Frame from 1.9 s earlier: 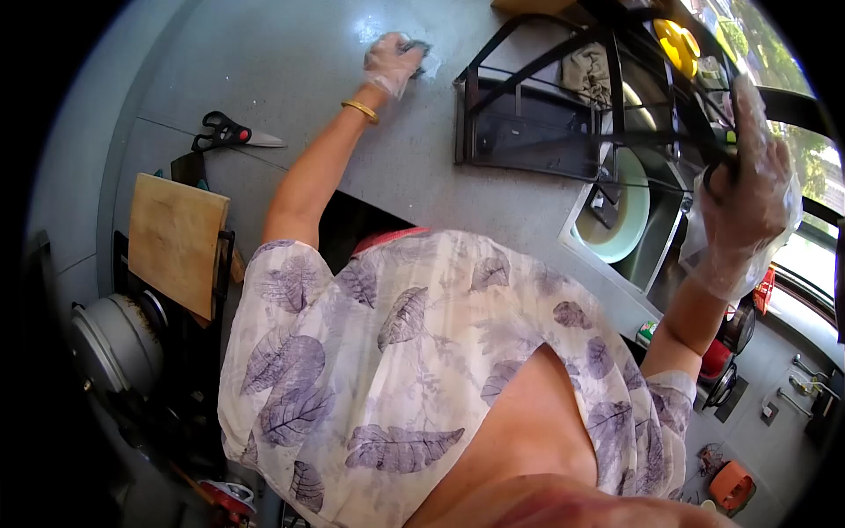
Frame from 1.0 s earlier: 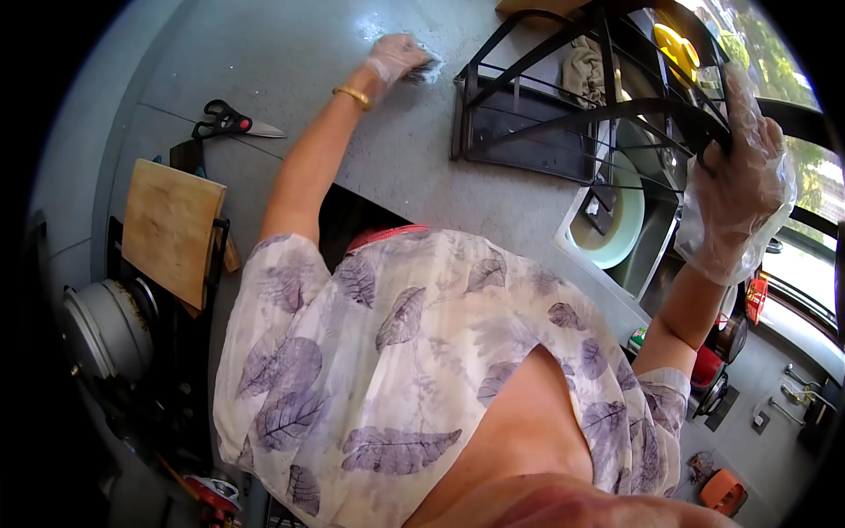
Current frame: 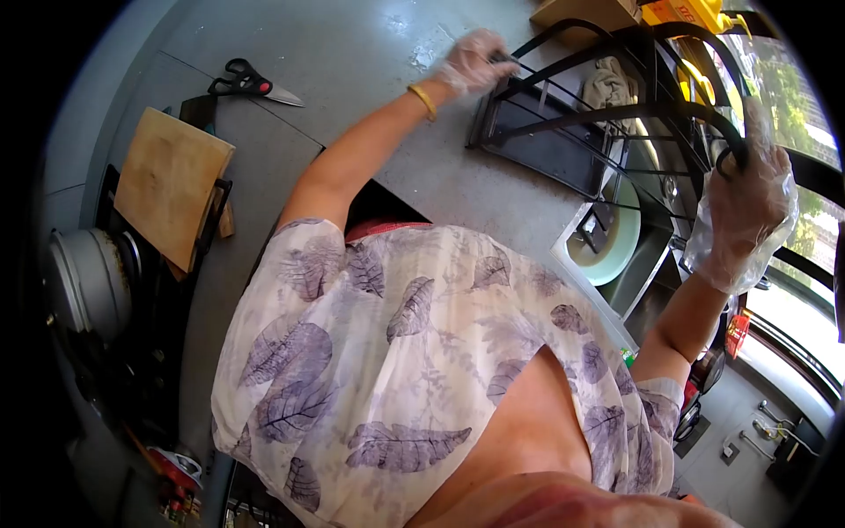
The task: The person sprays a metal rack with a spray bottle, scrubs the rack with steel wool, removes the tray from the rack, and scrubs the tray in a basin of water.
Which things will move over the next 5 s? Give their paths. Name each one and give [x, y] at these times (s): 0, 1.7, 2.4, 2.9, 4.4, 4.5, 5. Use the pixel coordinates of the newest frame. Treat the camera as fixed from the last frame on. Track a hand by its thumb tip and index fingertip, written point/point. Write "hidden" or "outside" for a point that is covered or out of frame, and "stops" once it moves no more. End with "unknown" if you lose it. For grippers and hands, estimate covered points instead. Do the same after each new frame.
black metal rack: [621, 112] [593, 116] [602, 122] [618, 122] [638, 157] [631, 145] [625, 137]
steel wool scrubber: [502, 62] [495, 82] [493, 77] [470, 151] [508, 105] [502, 105] [478, 104]
left hand: [517, 68]/[500, 56] [486, 79]/[487, 73] [492, 84]/[489, 79] [466, 142]/[460, 142] [511, 112]/[511, 104] [509, 120]/[508, 111] [478, 100]/[470, 94]
right hand: [740, 155]/[744, 102] [746, 166]/[750, 108] [744, 162]/[746, 115] [731, 154]/[745, 121] [737, 160]/[749, 135] [733, 148]/[746, 123] [723, 141]/[728, 115]

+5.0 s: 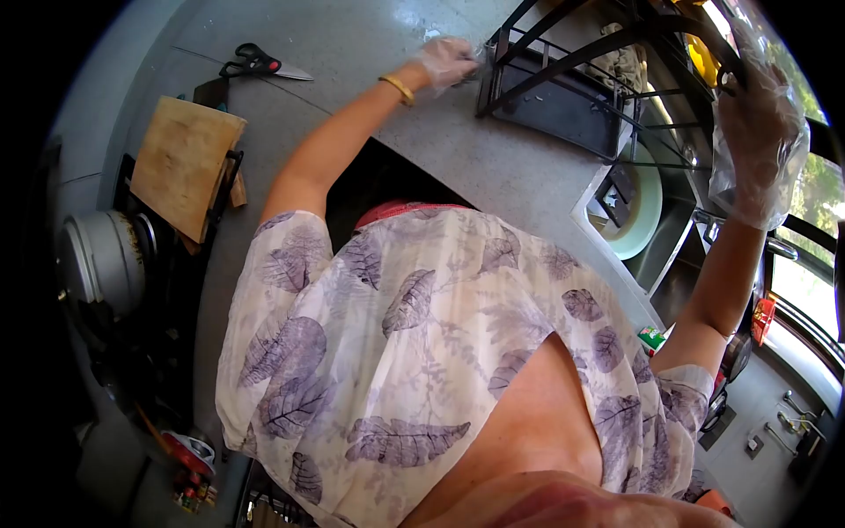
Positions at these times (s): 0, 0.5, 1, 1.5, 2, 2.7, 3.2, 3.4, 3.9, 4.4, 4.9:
black metal rack: [618, 69] [595, 57] [623, 60] [629, 56] [656, 59] [625, 91] [585, 38] [589, 43] [571, 40] [571, 40] outside
black rectangular tray: [554, 106] [554, 106] [554, 106] [554, 106] [554, 106] [520, 116] [473, 51] [489, 55] [483, 67] [483, 67] [450, 36]
steel wool scrubber: [473, 66] [485, 55] [499, 44] [515, 31] hidden hidden [499, 72] [517, 79] [419, 101] [409, 40] [543, 81]
left hand: [472, 62]/[464, 57] [488, 81]/[513, 75] [494, 30]/[521, 26] [508, 38]/[520, 34] outside outside [515, 66]/[491, 14] [533, 77]/[510, 24] [387, 71]/[416, 25] [411, 39]/[402, 32] [534, 98]/[546, 72]
right hand: [735, 80]/[736, 49] [740, 86]/[738, 37] [765, 108]/[773, 62] [769, 121]/[768, 61] [761, 124]/[772, 74] unknown

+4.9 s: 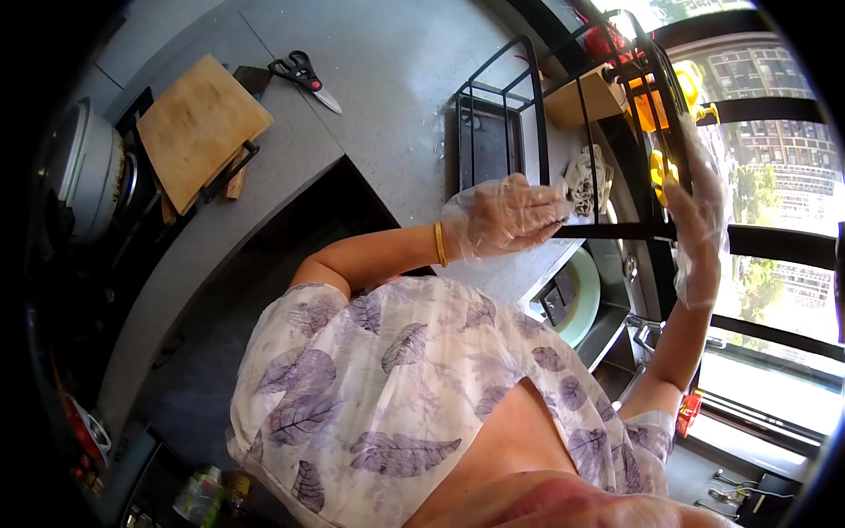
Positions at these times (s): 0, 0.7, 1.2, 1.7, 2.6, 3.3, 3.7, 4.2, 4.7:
black metal rack: [574, 139] [567, 104] [561, 110] [593, 149] [584, 190] [585, 168] [583, 176] [593, 179] [598, 186]
black rectangular tray: [488, 145] [488, 172] [488, 172] [488, 172] [488, 172] [512, 167] [524, 164] [487, 168] [473, 171]
left hand: [547, 220]/[567, 208] [504, 55]/[504, 53] [482, 56]/[481, 68] [516, 107]/[509, 109] [501, 198]/[495, 189] [465, 157]/[484, 144] [495, 167]/[498, 166] [481, 155]/[493, 157] [470, 169]/[481, 172]
right hand: [667, 179]/[681, 124] [686, 158]/[686, 111] [685, 161]/[681, 107] [687, 195]/[691, 147] [674, 190]/[683, 153] [700, 190]/[707, 163] [677, 314]/[692, 297] [661, 321]/[675, 309] [647, 295]/[661, 286]

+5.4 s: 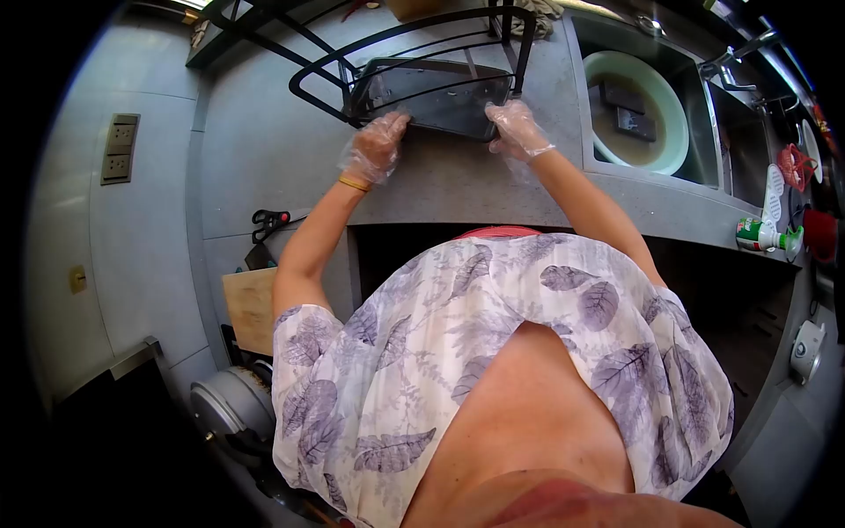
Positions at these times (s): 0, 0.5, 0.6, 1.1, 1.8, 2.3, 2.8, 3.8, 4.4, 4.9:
black rectangular tray: [436, 98] [510, 150] [544, 162] [588, 178] [567, 144] [569, 131] [576, 153] [573, 162] [558, 160] [546, 153]
steel wool scrubber: [400, 128] [392, 160] [403, 161] [391, 169] [389, 148] [466, 93] [497, 150] [520, 146] [556, 137] [597, 136]
left hand: [395, 130]/[407, 116] [385, 149]/[386, 143] [393, 149]/[392, 145] [375, 160]/[372, 159] [391, 154]/[384, 141] [471, 112]/[464, 92] [494, 164]/[492, 151] [518, 149]/[524, 142] [562, 145]/[552, 142] [597, 140]/[591, 132]
right hand: [487, 107]/[492, 114] [577, 179]/[580, 165] [609, 194]/[611, 179] [645, 215]/[644, 207] [613, 180]/[615, 166] [598, 155]/[602, 133] [598, 182]/[606, 165] [595, 164]/[597, 162] [590, 148]/[587, 153] [591, 152]/[586, 157]

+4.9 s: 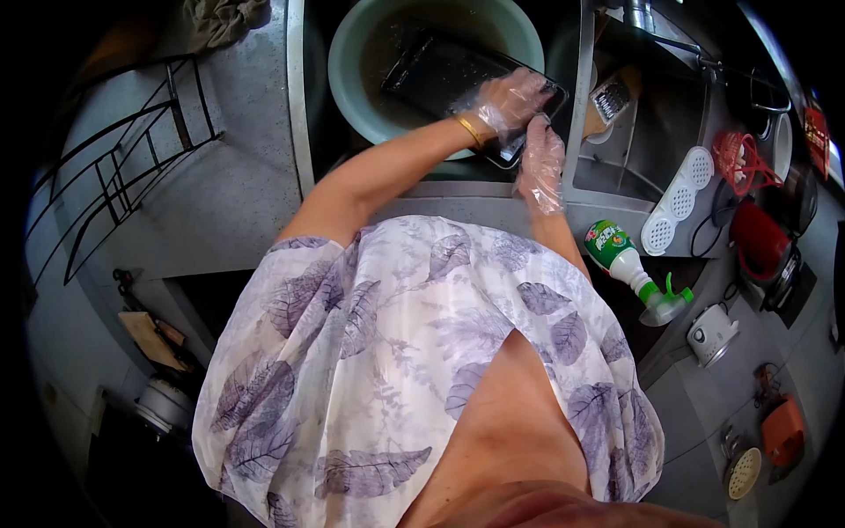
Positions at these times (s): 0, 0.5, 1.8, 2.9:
black rectangular tray: [469, 90] [476, 83] [490, 97] [511, 79]
steel wool scrubber: [544, 92] [557, 93] [455, 39] [531, 49]
left hand: [543, 97]/[537, 86] [547, 96]/[555, 84] [461, 50]/[454, 45] [529, 53]/[527, 49]
right hand: [537, 115]/[526, 113] [550, 101]/[540, 104] [536, 124]/[535, 119] [557, 106]/[551, 116]

